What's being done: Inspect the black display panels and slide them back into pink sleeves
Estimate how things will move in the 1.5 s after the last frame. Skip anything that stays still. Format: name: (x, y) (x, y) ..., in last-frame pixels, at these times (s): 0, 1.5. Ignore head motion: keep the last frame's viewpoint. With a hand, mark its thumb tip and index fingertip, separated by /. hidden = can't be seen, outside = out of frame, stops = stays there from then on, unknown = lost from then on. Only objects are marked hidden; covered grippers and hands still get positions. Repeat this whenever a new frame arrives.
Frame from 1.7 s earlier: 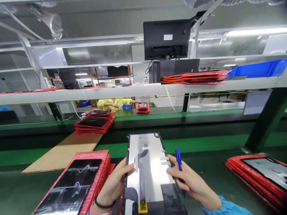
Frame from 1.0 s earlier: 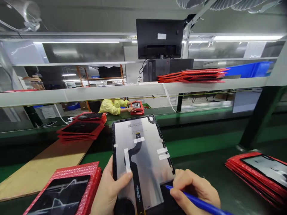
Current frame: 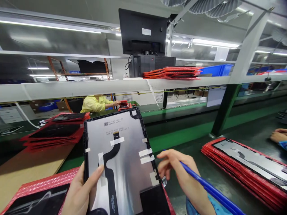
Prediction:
black display panel with silver back: (123, 167) (136, 161)
blue pen: (209, 188) (183, 186)
left hand: (105, 158)/(100, 150) (139, 208)/(147, 203)
right hand: (168, 153)/(157, 159) (159, 177)/(148, 151)

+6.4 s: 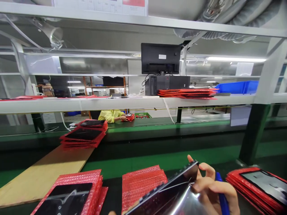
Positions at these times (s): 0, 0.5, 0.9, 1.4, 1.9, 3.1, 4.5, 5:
black display panel with silver back: (168, 196) (172, 190) (168, 190) (161, 186) (155, 191) (156, 196) hidden outside
blue pen: (222, 194) (204, 182) (201, 183) (205, 183) (196, 174) (189, 169) (187, 199) (190, 200)
pink bubble-wrap sleeve: (141, 188) (141, 188) (141, 188) (141, 188) (141, 188) (141, 188) (141, 188) outside
right hand: (201, 187)/(210, 189) (185, 168)/(194, 167) (181, 165)/(190, 164) (182, 166)/(190, 163) (172, 161)/(177, 153) (168, 161)/(171, 152) (174, 191)/(171, 189) (175, 189)/(173, 188)

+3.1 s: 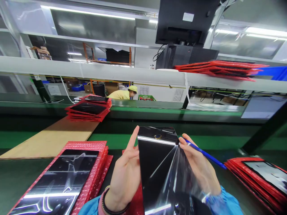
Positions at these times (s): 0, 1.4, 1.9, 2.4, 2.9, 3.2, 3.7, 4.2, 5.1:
black display panel with silver back: (167, 174) hidden (164, 204) (112, 203) (56, 201) stops
black display panel with silver back: hidden hidden hidden (157, 199) (157, 199) (157, 199) (157, 199) (163, 196) (175, 165)
blue pen: (204, 153) (190, 176) (191, 177) (194, 178) (209, 201) (194, 203) (189, 205) (202, 205) (257, 200)
pink bubble-wrap sleeve: (137, 194) (137, 194) (155, 192) (116, 195) (61, 199) stops
right hand: (180, 143)/(183, 135) (178, 168)/(175, 166) (179, 167)/(175, 165) (181, 163)/(178, 161) (186, 182)/(181, 193) (166, 202)/(179, 213) (166, 207)/(180, 214) (178, 200)/(180, 205) (208, 167)/(194, 158)

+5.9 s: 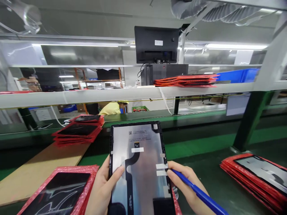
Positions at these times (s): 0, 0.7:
blue pen: (198, 192) (192, 181)
left hand: (125, 162)/(119, 148) (137, 191)/(153, 185)
right hand: (167, 170)/(162, 173) (177, 175)/(163, 165)

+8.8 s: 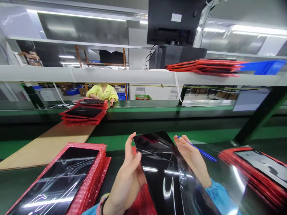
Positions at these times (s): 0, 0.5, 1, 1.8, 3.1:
black display panel with silver back: (164, 174) (163, 176) (165, 175) (159, 179) (149, 190)
blue pen: (200, 150) (201, 151) (200, 154) (197, 156) (190, 195)
left hand: (143, 148)/(133, 133) (138, 147)/(132, 132) (140, 162)/(134, 136) (137, 152)/(131, 138) (127, 195)/(126, 186)
right hand: (180, 142)/(187, 140) (181, 142)/(187, 141) (179, 143)/(184, 139) (180, 143)/(181, 140) (176, 185)/(170, 183)

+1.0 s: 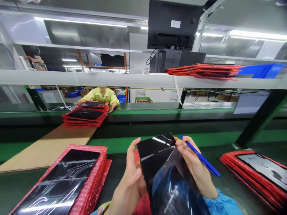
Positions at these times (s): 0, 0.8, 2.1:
black display panel with silver back: (167, 178) (160, 182) (151, 194)
blue pen: (200, 156) (198, 159) (192, 199)
left hand: (142, 164)/(135, 138) (138, 154)/(132, 140) (128, 199)/(128, 189)
right hand: (180, 145)/(185, 142) (181, 146)/(182, 143) (177, 188)/(171, 186)

